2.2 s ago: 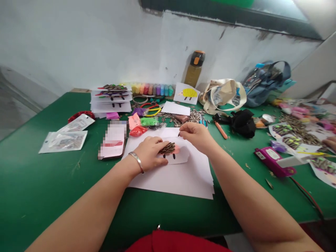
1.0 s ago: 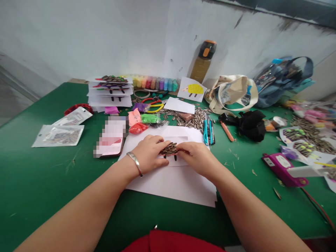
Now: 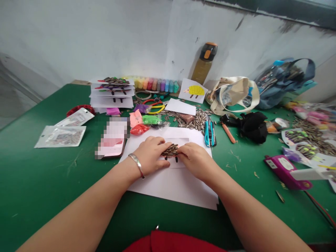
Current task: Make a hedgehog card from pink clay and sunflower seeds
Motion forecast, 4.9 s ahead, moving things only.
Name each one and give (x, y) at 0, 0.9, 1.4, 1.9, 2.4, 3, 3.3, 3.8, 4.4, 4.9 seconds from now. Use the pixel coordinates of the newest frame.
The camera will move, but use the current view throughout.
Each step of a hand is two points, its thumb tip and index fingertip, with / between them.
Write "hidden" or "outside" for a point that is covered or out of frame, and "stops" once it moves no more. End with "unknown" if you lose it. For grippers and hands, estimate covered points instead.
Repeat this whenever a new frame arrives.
blue utility knife: (207, 134) (207, 134) (207, 134) (207, 134) (207, 134) (207, 134) (210, 128) (208, 124) (215, 131) (215, 131)
blue and black pen: (213, 134) (213, 134) (213, 134) (213, 134) (213, 134) (213, 134) (217, 123) (213, 124) (220, 134) (220, 134)
right hand: (180, 153)/(177, 157) (182, 153)/(183, 160) (182, 154)/(183, 160) (179, 153)/(179, 159) (182, 154)/(181, 160) (202, 137)/(199, 136) (213, 137)/(208, 134) (205, 136)/(200, 134) (187, 139)/(184, 140) (187, 143)/(182, 142)

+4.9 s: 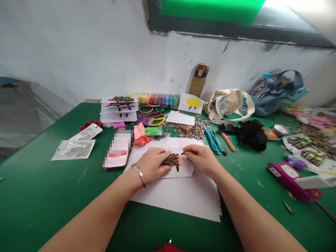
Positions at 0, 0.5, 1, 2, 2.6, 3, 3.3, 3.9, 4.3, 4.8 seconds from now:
right hand: (187, 152)/(182, 151) (185, 154)/(180, 155) (184, 154)/(180, 156) (185, 155)/(182, 157) (183, 155)/(182, 161) (186, 154)/(182, 156) (196, 144)/(192, 146) (192, 137)/(190, 138) (197, 137)/(192, 136) (194, 141)/(186, 136)

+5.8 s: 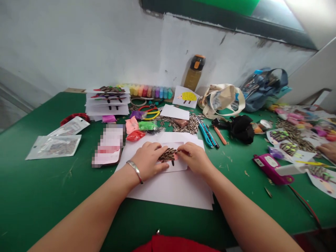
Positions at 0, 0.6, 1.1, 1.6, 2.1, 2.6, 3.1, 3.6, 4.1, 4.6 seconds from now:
right hand: (180, 152)/(177, 154) (176, 154)/(175, 158) (181, 153)/(180, 156) (179, 152)/(178, 157) (177, 152)/(177, 158) (190, 137)/(186, 138) (188, 132)/(185, 133) (183, 153)/(180, 152) (180, 154)/(176, 155) (179, 156)/(175, 156)

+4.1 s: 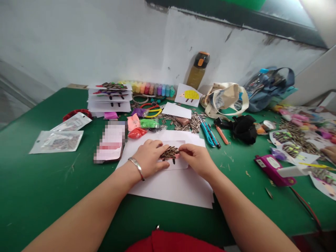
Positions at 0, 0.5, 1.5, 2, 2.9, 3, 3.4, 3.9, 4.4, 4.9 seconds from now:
sunflower seed: hidden hidden hidden hidden hidden hidden (196, 128) (179, 153) stops
right hand: (182, 153)/(177, 153) (181, 154)/(176, 154) (183, 152)/(180, 155) (180, 154)/(180, 159) (196, 129)/(192, 130) (196, 130)/(191, 131) (199, 129)/(194, 129) (183, 153)/(180, 154) (181, 155)/(176, 157) (184, 156)/(178, 157)

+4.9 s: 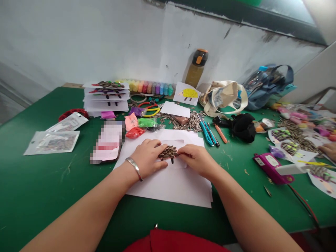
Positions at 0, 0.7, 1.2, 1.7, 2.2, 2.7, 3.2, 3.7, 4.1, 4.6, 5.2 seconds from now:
sunflower seed: hidden hidden hidden hidden hidden hidden hidden (189, 137) (179, 151) stops
left hand: (166, 163)/(168, 147) (166, 163)/(168, 148) (166, 164)/(168, 148) (166, 164)/(168, 148) (166, 163)/(169, 149) (166, 163)/(169, 148) (167, 155)/(167, 146) (158, 147)/(161, 142) (160, 150)/(161, 143) (165, 157)/(164, 148) (165, 160)/(165, 151)
right hand: (182, 155)/(176, 157) (179, 156)/(175, 159) (181, 155)/(179, 159) (178, 156)/(177, 161) (199, 134)/(193, 133) (198, 132)/(195, 133) (197, 132)/(194, 133) (193, 137)/(189, 138) (186, 152)/(180, 154) (184, 150)/(180, 153) (182, 150)/(179, 153)

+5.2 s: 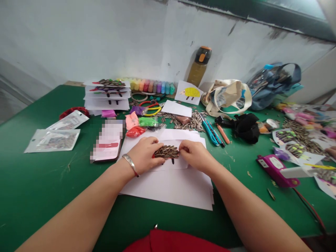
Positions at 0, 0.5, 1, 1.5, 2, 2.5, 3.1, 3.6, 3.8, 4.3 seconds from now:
right hand: (184, 151)/(180, 153) (182, 151)/(177, 150) (183, 151)/(181, 155) (186, 150)/(184, 153) (182, 148)/(174, 148) (184, 149)/(174, 143) (184, 150)/(174, 150) (177, 152)/(168, 148) (175, 153)/(167, 150) (173, 155)/(166, 150)

